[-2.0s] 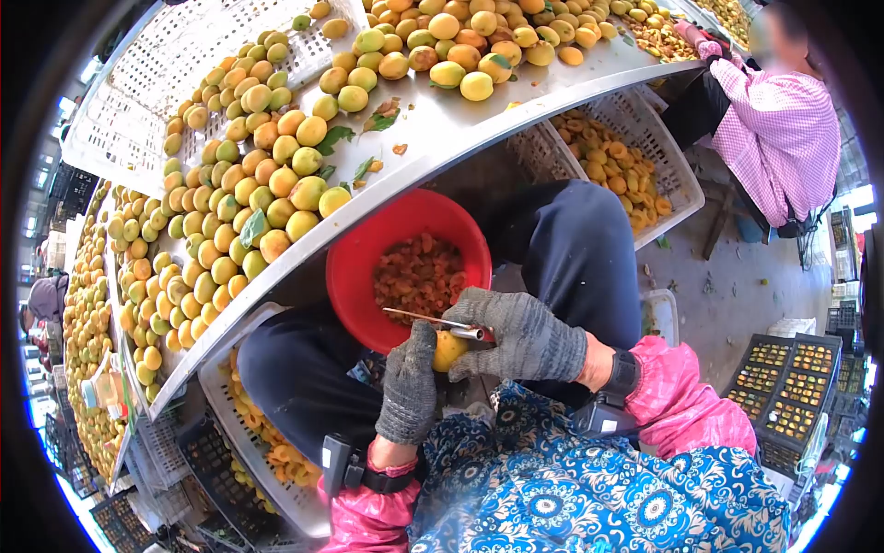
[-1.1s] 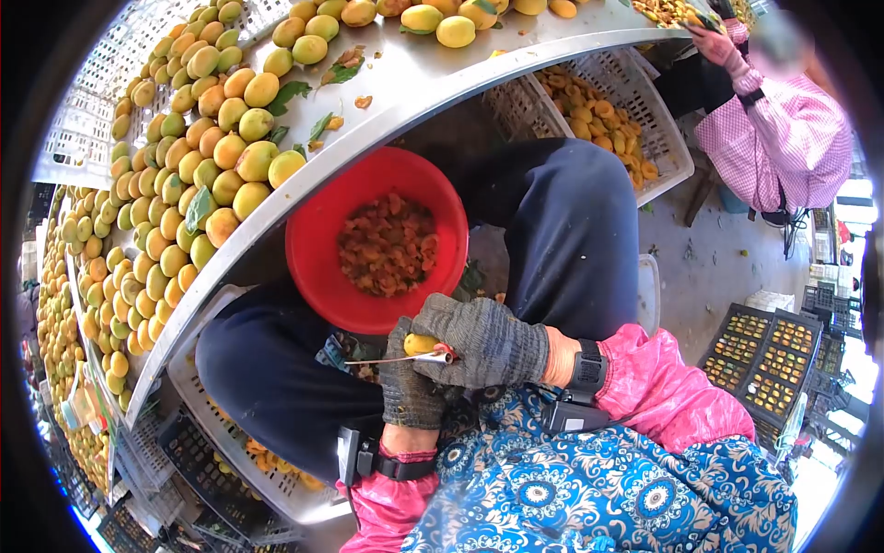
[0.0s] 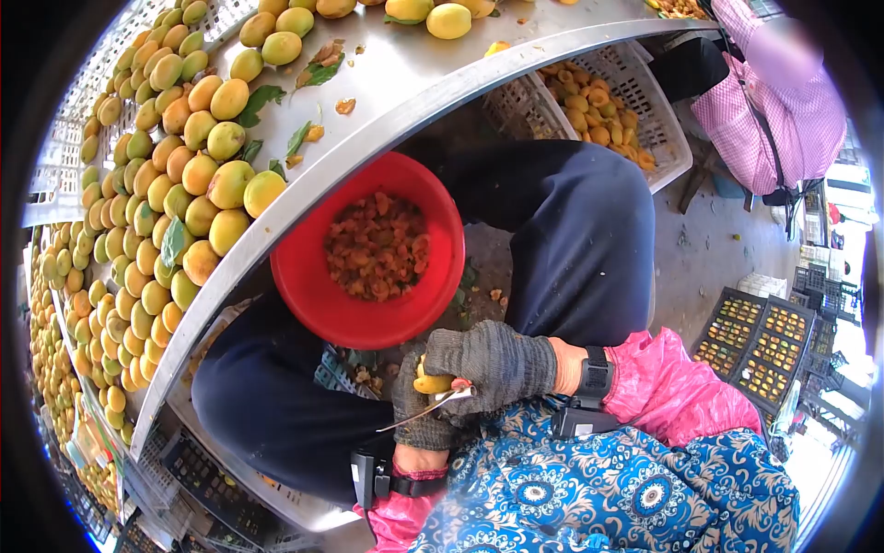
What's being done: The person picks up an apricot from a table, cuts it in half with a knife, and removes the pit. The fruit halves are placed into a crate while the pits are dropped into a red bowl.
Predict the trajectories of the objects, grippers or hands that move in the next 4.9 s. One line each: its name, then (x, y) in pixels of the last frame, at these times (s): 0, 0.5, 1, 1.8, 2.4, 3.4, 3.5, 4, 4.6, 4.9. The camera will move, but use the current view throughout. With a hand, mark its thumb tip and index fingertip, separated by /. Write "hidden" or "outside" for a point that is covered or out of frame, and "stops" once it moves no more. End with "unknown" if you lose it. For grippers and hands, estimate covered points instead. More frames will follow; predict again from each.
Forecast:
curved knife with red handle: (441, 401) (438, 340) (429, 358) (419, 351) (448, 303) (471, 322) (464, 335) (440, 329) (397, 348) (421, 337)
yellow-green apricot: (431, 379) (428, 364) (422, 363) (414, 352) (413, 356) (375, 487) (317, 523) (261, 492) (254, 508) (248, 498)
left hand: (408, 363)/(432, 347) (396, 342)/(433, 331) (392, 350)/(418, 341) (378, 348)/(409, 352) (363, 354)/(398, 336) (348, 465)/(377, 460) (276, 506)/(313, 501) (234, 498)/(240, 473) (235, 504)/(238, 487) (226, 500)/(238, 489)
right hand: (445, 408)/(425, 368) (429, 382)/(430, 356) (430, 389)/(413, 342) (413, 380)/(416, 345) (429, 311)/(409, 328) (448, 322)/(415, 333) (440, 341)/(409, 347) (438, 320)/(390, 359) (396, 352)/(375, 365) (404, 352)/(381, 331)

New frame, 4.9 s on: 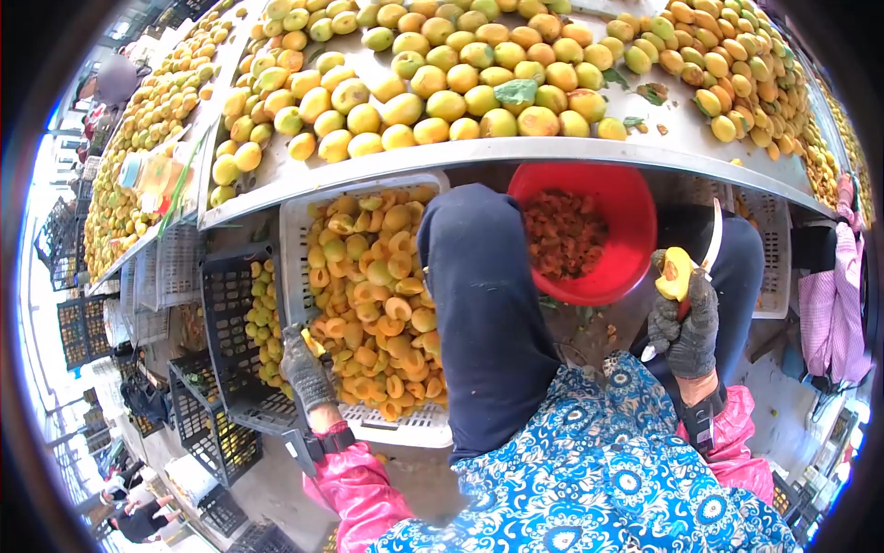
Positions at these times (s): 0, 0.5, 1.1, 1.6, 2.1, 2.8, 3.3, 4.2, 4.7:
curved knife with red handle: (704, 270) (697, 241) (658, 235) (656, 225) (704, 175) (734, 246) (735, 263) (684, 291) (684, 304)
yellow-orange apricot: (387, 87) (387, 87) (356, 85) (375, 78) (588, 130) (666, 242) (678, 269) (663, 269) (661, 286)
left hand: (289, 331)/(307, 330) (306, 241)/(311, 231) (374, 90)/(363, 80) (392, 75)/(380, 53) (629, 108)/(610, 107) (712, 259)/(680, 218) (702, 285)/(724, 249) (705, 282)/(676, 239) (695, 317)/(693, 261)
right hand: (700, 269)/(664, 260) (671, 256)/(669, 243) (650, 253)/(648, 239) (656, 244)/(647, 229) (691, 197)/(687, 168) (719, 266)/(711, 257) (721, 286)/(711, 279) (679, 319)/(670, 294) (686, 331)/(675, 306)

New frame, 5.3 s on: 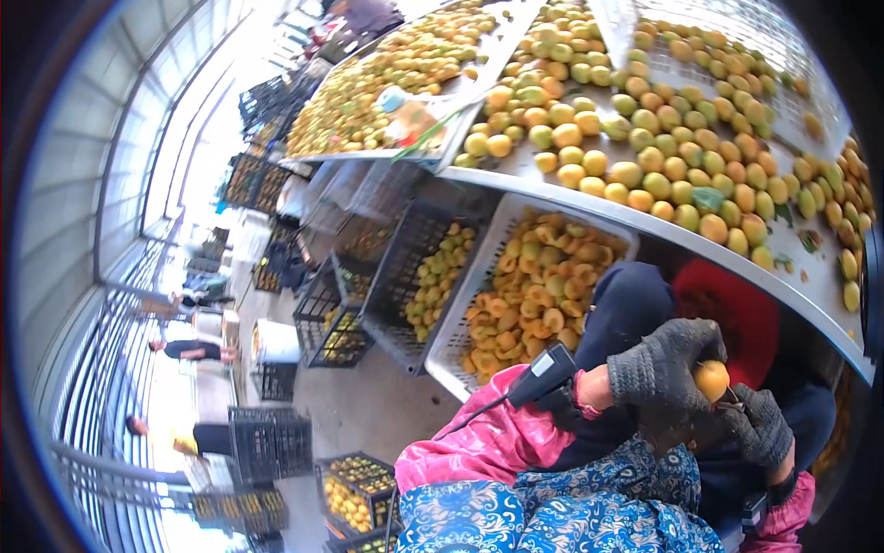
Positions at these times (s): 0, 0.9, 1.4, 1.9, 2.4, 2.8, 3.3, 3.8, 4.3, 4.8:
curved knife with red handle: (732, 400) hidden hidden (726, 347) (716, 358) (762, 350) (743, 377) (747, 378) (773, 367) (783, 310)
yellow-orange apricot: (709, 380) (728, 313) (728, 318) (709, 341) (699, 351) (681, 322) (730, 366) (731, 368) (731, 359) (694, 353)
left hand: (709, 406)/(714, 357) (707, 358)/(690, 274) (720, 363)/(696, 293) (716, 370)/(700, 319) (705, 384)/(702, 350) (694, 336)/(685, 314) (721, 357)/(731, 341) (721, 364)/(723, 335) (710, 331)/(723, 341) (675, 309)/(717, 342)
right hand: (724, 425)/(725, 405) (734, 356)/(734, 333) (730, 372)/(737, 334) (708, 378)/(714, 320) (703, 382)/(707, 327) (733, 362)/(737, 312) (717, 397)/(731, 346) (719, 382)/(731, 350) (777, 356)/(745, 348) (772, 296)/(745, 307)

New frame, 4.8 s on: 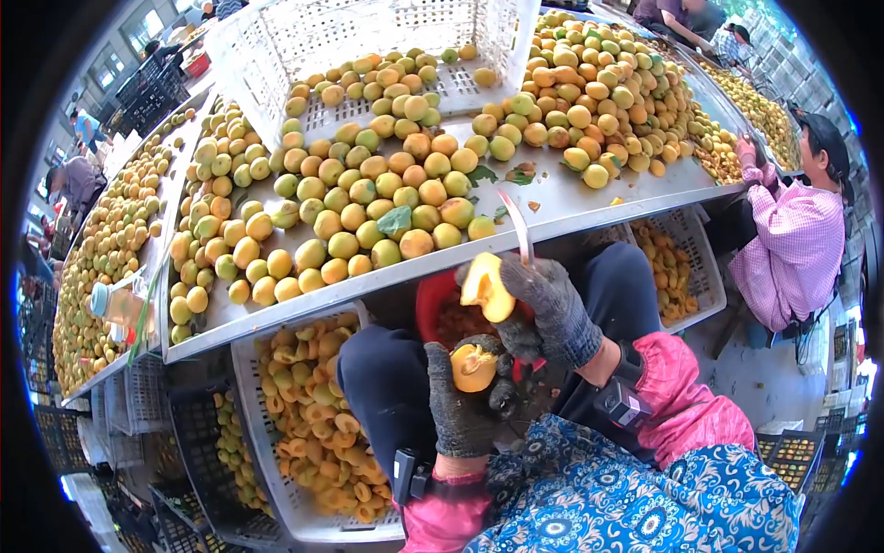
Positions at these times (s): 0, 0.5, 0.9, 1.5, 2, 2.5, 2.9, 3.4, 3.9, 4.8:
curved knife with red handle: (526, 263) (424, 373) (498, 353) (533, 333) (597, 270) (557, 276) (534, 285) (576, 281) (594, 264) (539, 288)
yellow-orange apricot: (472, 366) (415, 393) (476, 373) (512, 362) (542, 367) (536, 361) (534, 371) (528, 360) (530, 351) (514, 327)
left hand: (422, 349)/(486, 338) (378, 366)/(419, 350) (440, 348)/(479, 345) (478, 341)/(510, 335) (521, 343)/(539, 338) (524, 337)/(533, 347) (532, 346)/(532, 341) (510, 340)/(524, 329) (502, 330)/(528, 324) (503, 312)/(509, 297)
right hand: (503, 264)/(484, 294) (420, 404)/(401, 358) (471, 375)/(464, 351) (517, 348)/(510, 329) (576, 254)/(553, 265) (528, 274)/(523, 275) (507, 294)/(504, 297) (544, 286)/(540, 282) (574, 248)/(562, 262) (535, 295)/(536, 287)

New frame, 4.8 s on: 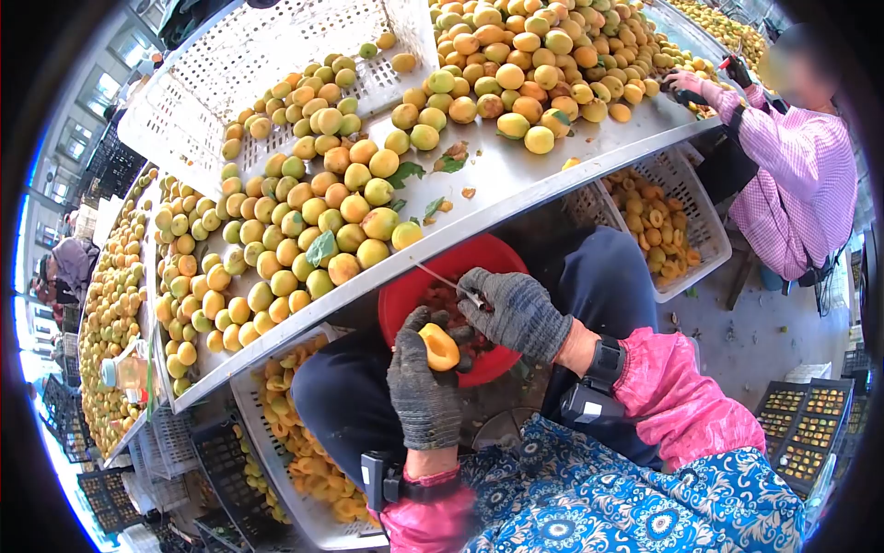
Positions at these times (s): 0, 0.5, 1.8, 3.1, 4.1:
curved knife with red handle: (468, 294) (479, 270) (502, 223) (531, 329) (503, 331)
yellow-orange apricot: (438, 347) (264, 446) hidden hidden hidden
orange apricot: (363, 152) (363, 152) (377, 174) (495, 320) (477, 325)
left hand: (420, 335)/(430, 314) (265, 429)/(254, 417) (371, 179)/(366, 148) (520, 331)/(492, 291) (502, 328)/(462, 305)
right hand: (464, 303)/(465, 293) (460, 291)/(455, 292) (495, 240)/(486, 228) (533, 351)/(534, 332) (505, 362)/(498, 319)

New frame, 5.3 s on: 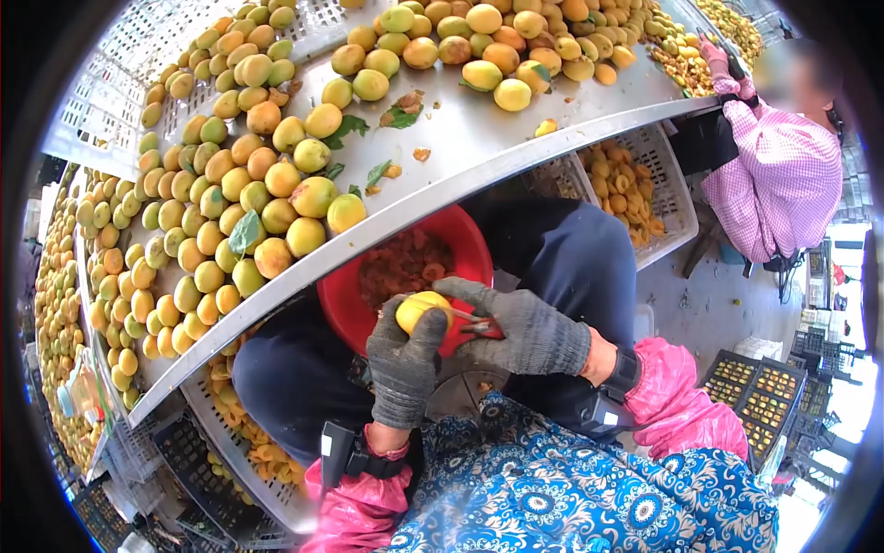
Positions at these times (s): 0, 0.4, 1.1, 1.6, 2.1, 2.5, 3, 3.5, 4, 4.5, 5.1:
curved knife with red handle: (472, 321) (464, 345) (434, 337) (481, 286) (501, 312) (459, 371) (494, 368) (455, 375) (442, 353) (437, 346) (559, 290)
orange apricot: (423, 314) (444, 354) (417, 340) (434, 319) (459, 331) (420, 409) (429, 401) (435, 379) (422, 359) (415, 361) (466, 384)
left hand: (442, 315)/(423, 300) (403, 321)/(443, 329) (376, 325)/(420, 323) (378, 328)/(418, 316) (225, 457)/(279, 449) (274, 487)/(286, 424) (371, 384)/(423, 364) (393, 344)/(430, 343) (379, 330)/(422, 337) (378, 338)/(413, 327) (484, 368)/(469, 356)
right hand: (466, 354)/(445, 283) (460, 382)/(436, 317) (411, 366)/(412, 317) (456, 296)/(433, 306) (478, 328)/(436, 328) (435, 403)/(421, 421) (458, 401)/(451, 357) (440, 390)/(427, 351) (420, 359)/(415, 333) (414, 352)/(405, 329) (516, 267)/(489, 292)

